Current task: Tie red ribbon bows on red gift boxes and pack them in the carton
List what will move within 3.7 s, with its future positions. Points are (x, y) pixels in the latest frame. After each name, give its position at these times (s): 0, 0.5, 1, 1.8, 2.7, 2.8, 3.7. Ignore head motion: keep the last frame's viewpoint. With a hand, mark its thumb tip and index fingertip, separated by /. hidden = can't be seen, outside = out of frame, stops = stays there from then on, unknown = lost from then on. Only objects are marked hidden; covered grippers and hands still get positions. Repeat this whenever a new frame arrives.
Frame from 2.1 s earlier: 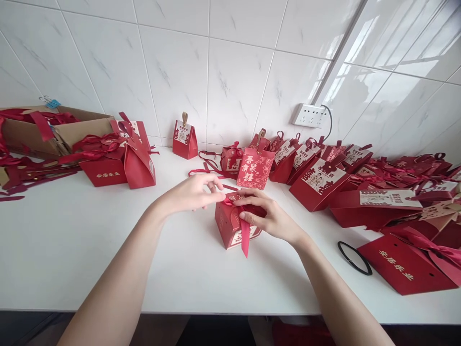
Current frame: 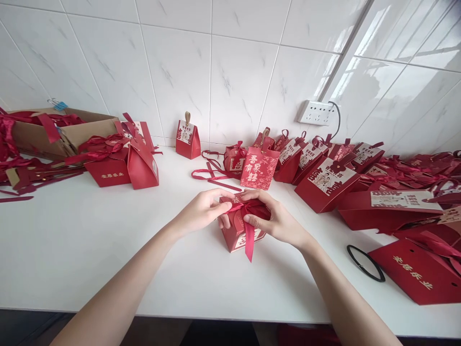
red gift box with ribbon bow: (243, 225) (243, 225) (243, 224) (246, 224) (234, 225) (233, 225) (234, 215)
left hand: (235, 204)/(237, 202) (233, 198)/(220, 214) (234, 209)/(219, 224) (230, 210)/(252, 207) (226, 199)/(210, 209) (227, 205)/(211, 216) (209, 177)/(206, 192)
right hand: (245, 216)/(241, 201) (246, 216)/(242, 204) (248, 218)/(241, 202) (256, 194)/(257, 209) (256, 210)/(262, 222) (256, 210)/(261, 223) (254, 201)/(257, 212)

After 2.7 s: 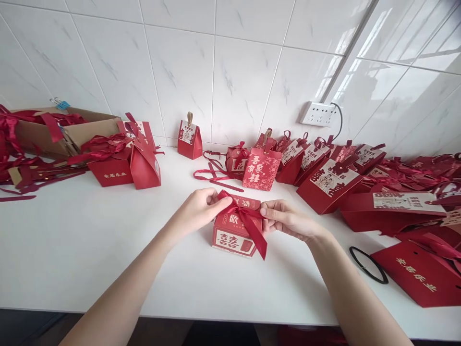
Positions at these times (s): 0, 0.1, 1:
red gift box with ribbon bow: (237, 226) (237, 225) (237, 216)
left hand: (230, 199)/(214, 209) (231, 206)/(214, 216) (213, 178)/(209, 193)
right hand: (259, 211)/(265, 223) (259, 210)/(264, 224) (258, 202)/(260, 213)

